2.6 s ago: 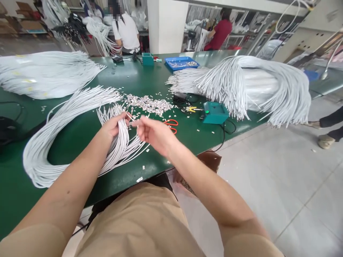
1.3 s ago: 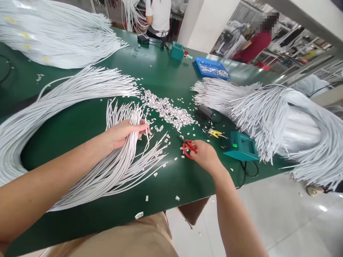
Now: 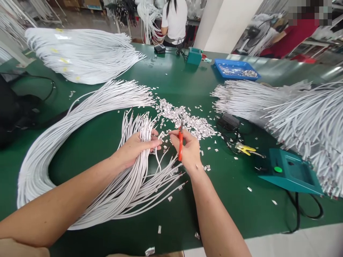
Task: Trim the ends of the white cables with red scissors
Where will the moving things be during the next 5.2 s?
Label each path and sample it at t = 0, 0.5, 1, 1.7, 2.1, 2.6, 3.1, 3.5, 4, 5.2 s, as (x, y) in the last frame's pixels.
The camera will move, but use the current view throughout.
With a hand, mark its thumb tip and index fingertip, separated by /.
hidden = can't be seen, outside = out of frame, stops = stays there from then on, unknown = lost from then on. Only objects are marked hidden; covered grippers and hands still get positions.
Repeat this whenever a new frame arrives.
red-handled scissors: (181, 141) (167, 144) (169, 142) (170, 142) (181, 142) (180, 141) (169, 147) (169, 147) (183, 142) (179, 143)
left hand: (162, 142)/(158, 136) (159, 140)/(160, 128) (159, 141)/(160, 131) (158, 141)/(159, 132) (161, 142)/(158, 138) (164, 143)/(161, 142) (161, 141)/(158, 140) (161, 142)/(157, 141) (163, 145)/(161, 145) (165, 147)/(161, 144)
right hand: (171, 136)/(169, 138) (169, 143)/(169, 142) (171, 139)/(172, 145) (173, 138)/(173, 140) (170, 136)/(170, 139) (166, 137)/(168, 141) (164, 146)/(173, 153) (166, 147)/(175, 154) (169, 138)/(167, 137) (164, 140)/(167, 141)

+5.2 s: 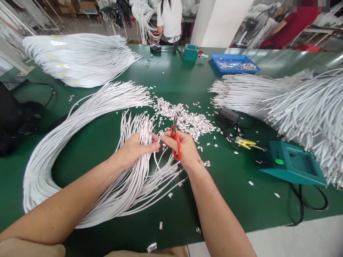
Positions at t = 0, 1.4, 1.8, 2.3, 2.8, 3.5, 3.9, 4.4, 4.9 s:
red-handled scissors: (175, 139) (168, 142) (169, 142) (169, 141) (171, 141) (171, 144) (165, 145) (170, 142) (168, 142)
U-shaped bundle of white cables: (136, 178) (134, 175) (134, 174) (134, 174) (136, 176) (131, 183) (127, 184) (127, 187) (128, 183)
left hand: (162, 144)/(158, 141) (156, 140)/(156, 129) (155, 139)/(155, 128) (157, 140)/(158, 132) (159, 144)/(160, 131) (153, 152)/(158, 133) (149, 152)/(153, 137) (154, 154)/(140, 151) (157, 149)/(145, 147)
right hand: (161, 137)/(164, 139) (170, 141)/(171, 145) (173, 140)/(173, 145) (174, 136)/(175, 145) (158, 137)/(162, 142) (162, 139)/(166, 147) (154, 148)/(155, 151) (156, 141)/(157, 143) (154, 141)/(156, 142)

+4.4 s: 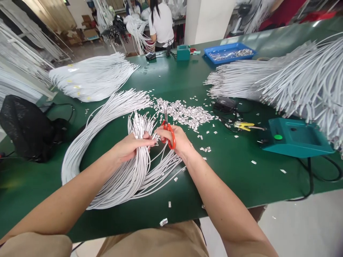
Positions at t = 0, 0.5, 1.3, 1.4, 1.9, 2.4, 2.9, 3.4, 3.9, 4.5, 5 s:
red-handled scissors: (168, 131) (166, 131) (163, 138) (162, 139) (162, 139) (167, 132) (164, 132) (166, 131) (173, 127) (162, 137) (163, 137)
left hand: (156, 142)/(144, 141) (158, 138)/(148, 138) (150, 135)/(142, 135) (150, 136)/(142, 135) (151, 134)/(143, 135) (151, 135)/(145, 133) (155, 138)/(148, 137) (154, 137)/(148, 136) (153, 135)/(150, 127) (151, 134)/(151, 127) (149, 134)/(151, 127)
right hand: (155, 131)/(157, 133) (155, 132)/(156, 134) (160, 138)/(167, 142) (161, 139)/(167, 143) (159, 138)/(164, 144) (157, 132)/(159, 136) (155, 134)/(156, 133) (155, 130)/(155, 131) (161, 122)/(163, 130) (163, 137)/(166, 140) (157, 135)/(167, 140)

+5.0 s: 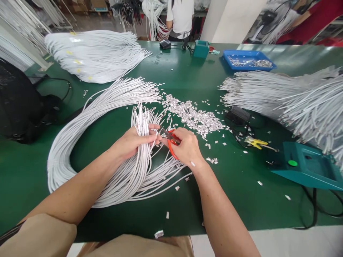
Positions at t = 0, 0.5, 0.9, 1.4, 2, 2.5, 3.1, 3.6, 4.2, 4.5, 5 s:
red-handled scissors: (171, 141) (172, 139) (176, 138) (178, 139) (173, 140) (173, 138) (181, 137) (181, 136) (170, 138) stops
U-shaped bundle of white cables: (137, 168) (138, 168) (138, 171) (138, 172) (142, 174) (141, 174) (140, 172) (141, 173) (139, 169) stops
left hand: (159, 136)/(159, 128) (159, 137)/(160, 128) (164, 142)/(162, 132) (161, 143)/(161, 135) (162, 148)/(166, 135) (163, 146)/(163, 141) (165, 140)/(155, 138) (165, 140)/(155, 138) (161, 137)/(162, 123) stops
right hand: (165, 138)/(174, 145) (168, 136)/(175, 145) (163, 134)/(164, 137) (165, 135)/(169, 139) (162, 135)/(168, 143) (164, 135)/(167, 140) (166, 133)/(167, 137) (166, 134)/(167, 133) (169, 137)/(169, 141) (171, 137)/(171, 139) (170, 135)/(173, 141)

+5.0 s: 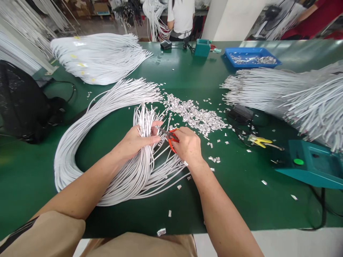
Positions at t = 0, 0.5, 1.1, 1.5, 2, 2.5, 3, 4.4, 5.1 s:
red-handled scissors: (171, 138) (173, 138) (173, 138) (175, 140) (172, 141) (172, 140) (172, 139) (180, 136) (180, 137)
left hand: (161, 137)/(161, 122) (161, 138)/(162, 123) (161, 138)/(161, 122) (162, 138)/(159, 132) (161, 137)/(159, 134) (161, 134)/(159, 134) (161, 133)/(159, 134) (166, 139)/(164, 141) (164, 139)/(158, 135)
right hand: (171, 134)/(174, 140) (172, 135)/(176, 142) (172, 133)/(177, 143) (167, 137)/(181, 144) (167, 139)/(175, 147) (168, 138)/(176, 146) (169, 137)/(177, 145) (167, 134)/(167, 133) (168, 129)/(169, 132)

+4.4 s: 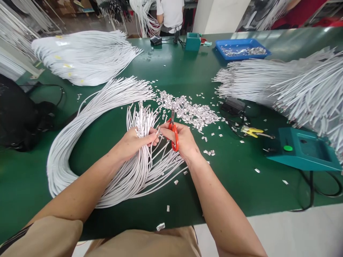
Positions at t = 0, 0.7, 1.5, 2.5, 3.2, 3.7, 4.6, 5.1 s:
red-handled scissors: (173, 131) (172, 133) (170, 133) (167, 140) (163, 142) (162, 142) (167, 134) (165, 135)
left hand: (159, 135)/(158, 138) (157, 136)/(152, 132) (154, 140)/(155, 132) (152, 137)/(145, 131) (153, 138)/(148, 134) (152, 136)/(146, 130) (156, 140)/(148, 134) (155, 139)/(152, 133)
right hand: (160, 131)/(159, 130) (159, 126)/(161, 129) (162, 130)/(162, 133) (158, 137)/(170, 142) (160, 141)/(168, 147) (160, 140)/(167, 146) (152, 135)/(158, 138) (152, 134)/(157, 137)

